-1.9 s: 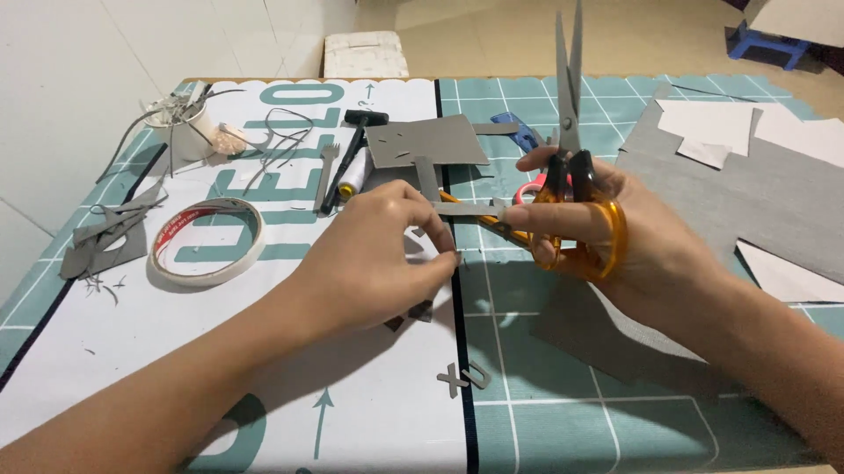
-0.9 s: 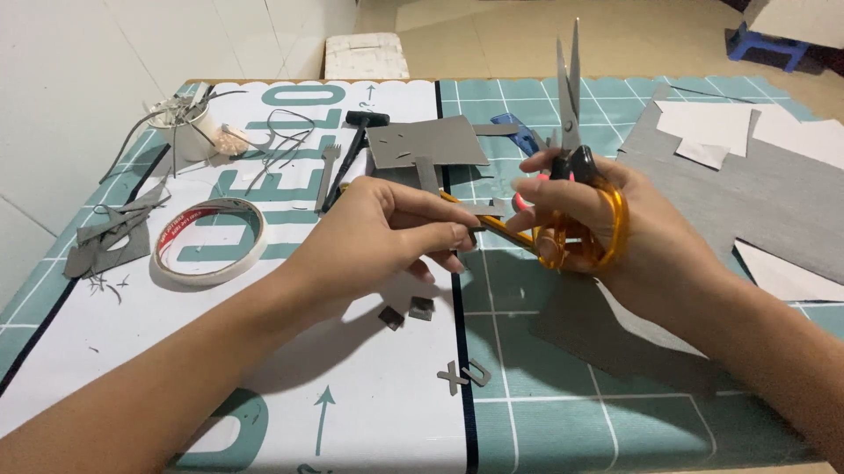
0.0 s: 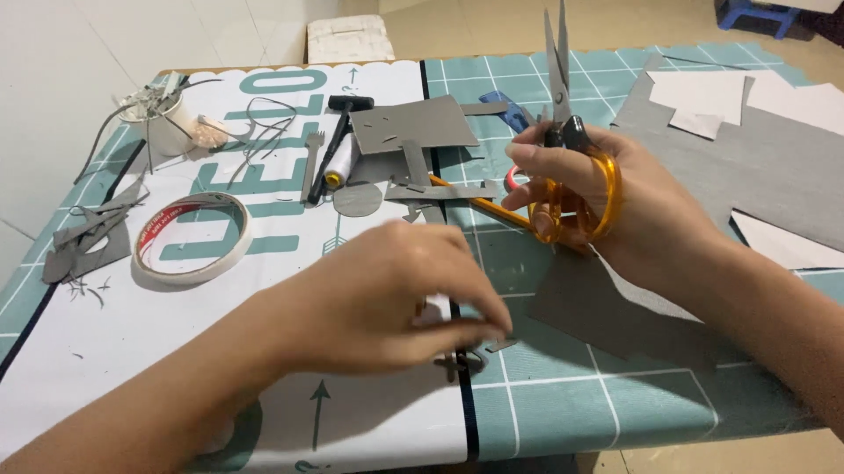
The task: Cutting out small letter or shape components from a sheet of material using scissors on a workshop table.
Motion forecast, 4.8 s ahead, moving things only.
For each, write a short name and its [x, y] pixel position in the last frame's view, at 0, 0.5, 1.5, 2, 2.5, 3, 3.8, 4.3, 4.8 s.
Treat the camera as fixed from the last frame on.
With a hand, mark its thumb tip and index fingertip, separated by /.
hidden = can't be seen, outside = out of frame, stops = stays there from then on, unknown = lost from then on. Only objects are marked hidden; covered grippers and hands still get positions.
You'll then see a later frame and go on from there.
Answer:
orange-handled scissors: [564, 138] [560, 143] [546, 157] [540, 162] [525, 177] [514, 213] [500, 224] stops
small gray square with diagonal mark: hidden hidden [412, 299] [422, 267] stops
small dark gray square piece: [383, 309] [383, 309] [383, 309] [383, 309] [384, 312] [435, 174] [439, 159] stops
left hand: [493, 342]/[506, 340] [481, 339]/[487, 348] [416, 309]/[404, 301] [387, 283]/[386, 283] [376, 312]/[366, 314] [424, 170]/[420, 154] [421, 164]/[390, 103] [422, 162]/[390, 110] [422, 162]/[387, 116]
right hand: [513, 152]/[520, 146] [510, 163]/[510, 156] [499, 181]/[500, 175] [492, 189]/[492, 189] [481, 204]/[477, 198] [473, 241]/[469, 223] [457, 250]/[453, 242] [455, 253]/[454, 241] [457, 253]/[462, 244]

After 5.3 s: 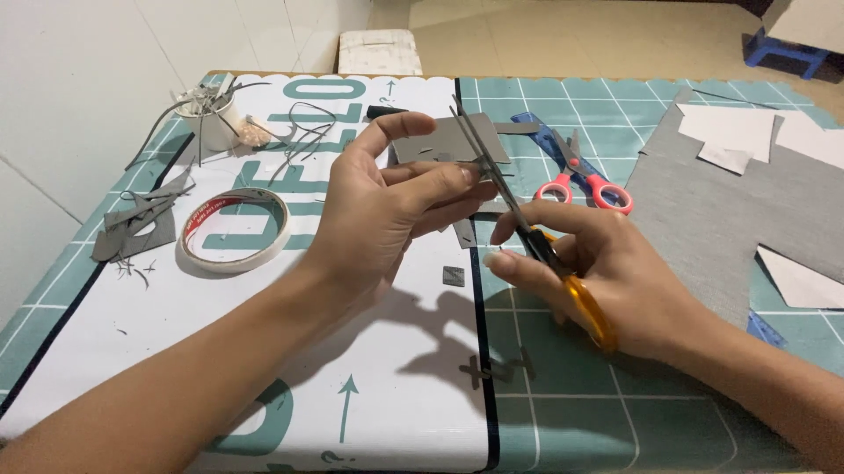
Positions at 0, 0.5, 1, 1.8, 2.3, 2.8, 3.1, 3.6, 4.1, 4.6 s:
left hand: [468, 174]/[431, 131] [471, 174]/[432, 138] [468, 175]/[412, 153] [468, 173]/[409, 149] [465, 162]/[434, 146] [480, 176]/[447, 150] [474, 177]/[448, 139] [481, 182]/[405, 169] [474, 193]/[395, 179] [475, 184]/[408, 164]
right hand: [492, 261]/[493, 257] [492, 260]/[495, 258] [490, 266]/[497, 258] [489, 267]/[504, 262] [491, 268]/[500, 262] [507, 256]/[479, 249] [499, 260]/[478, 253] [496, 265]/[469, 249] [491, 270]/[473, 259] [493, 268]/[479, 258]

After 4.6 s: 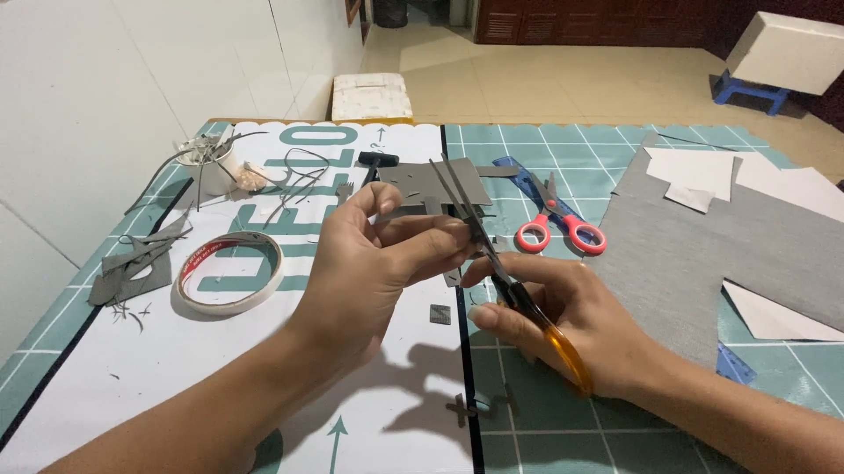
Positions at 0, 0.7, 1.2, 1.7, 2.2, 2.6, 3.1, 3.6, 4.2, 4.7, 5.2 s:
orange-handled scissors: [506, 284] [513, 277] [576, 226] [571, 229] [588, 230] [591, 228] [580, 229] [564, 233] [523, 275] [513, 278] [514, 282]
small dark gray square piece: [473, 229] [463, 209] [494, 257] [497, 268] [504, 274] [507, 272] [504, 264] [495, 250] [477, 213] [479, 223] [479, 223]
left hand: [455, 233]/[394, 214] [446, 216]/[390, 208] [480, 255]/[417, 237] [483, 266]/[425, 243] [492, 275]/[437, 252] [495, 273]/[453, 249] [495, 265]/[499, 270] [484, 254]/[491, 249] [463, 216]/[468, 226] [472, 228]/[474, 233] [475, 230]/[479, 231]
right hand: [474, 310]/[462, 299] [480, 307]/[464, 291] [523, 266]/[524, 217] [514, 272]/[521, 220] [525, 272]/[536, 232] [524, 271]/[538, 234] [520, 269]/[531, 223] [515, 264]/[512, 226] [500, 304]/[471, 286] [478, 311]/[458, 278] [476, 311]/[456, 285]

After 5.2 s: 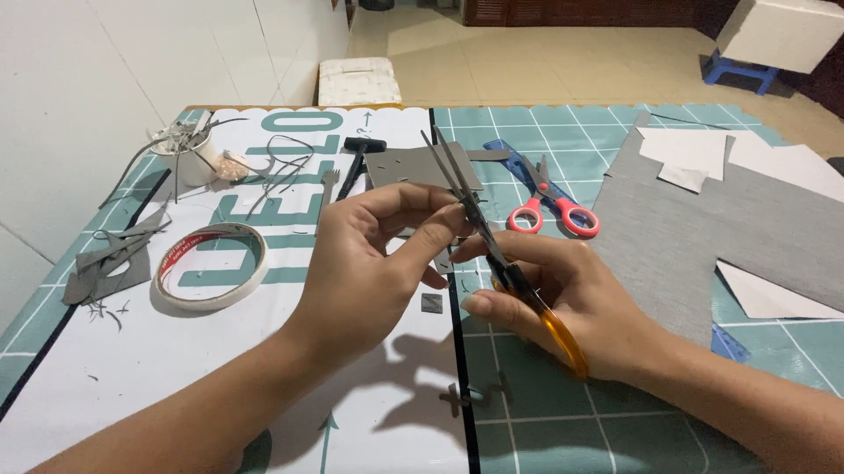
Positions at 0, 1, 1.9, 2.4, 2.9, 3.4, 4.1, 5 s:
orange-handled scissors: [505, 267] [500, 262] [500, 264] [500, 266] [498, 265] [556, 204] [546, 206] [546, 214]
small dark gray square piece: [468, 207] [470, 204] [470, 205] [469, 205] [471, 204] [483, 232] [485, 246] [472, 241]
left hand: [463, 214]/[468, 216] [463, 213]/[465, 219] [453, 216]/[465, 213] [455, 216]/[467, 214] [456, 214]/[466, 210] [471, 233]/[469, 242] [474, 243]/[487, 236] [462, 246]/[480, 238]
right hand: [467, 299]/[446, 272] [469, 290]/[447, 274] [468, 292]/[449, 274] [467, 290]/[450, 273] [464, 292]/[448, 273] [505, 244]/[503, 192] [503, 245]/[495, 201] [492, 248]/[495, 217]

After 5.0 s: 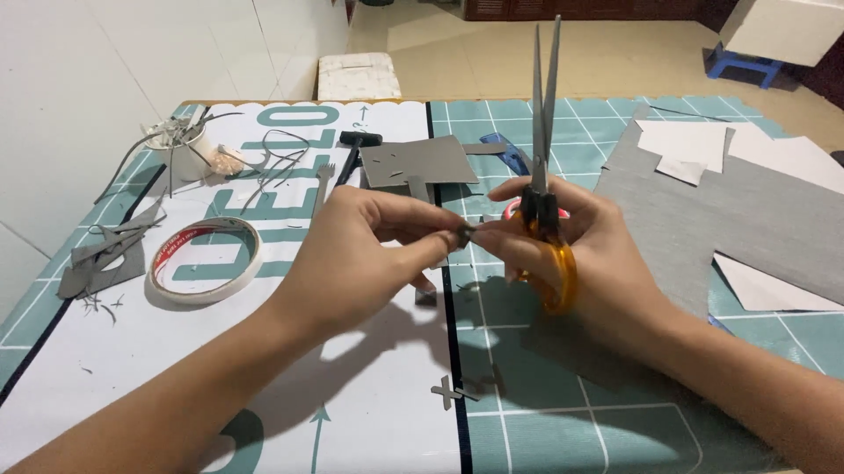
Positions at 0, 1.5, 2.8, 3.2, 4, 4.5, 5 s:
orange-handled scissors: [539, 205] [504, 243] [501, 254] [501, 252] [494, 256] stops
small dark gray square piece: [466, 233] [446, 168] [465, 183] stops
left hand: [455, 238]/[474, 230] [435, 182]/[442, 193] [451, 201]/[457, 196] [447, 202]/[457, 197] [440, 190]/[444, 199] [441, 190]/[446, 203] [442, 194]/[444, 209]
right hand: [485, 240]/[489, 209] [466, 267]/[461, 257] [458, 283]/[458, 262] [457, 285]/[461, 263] [457, 286]/[459, 277] stops

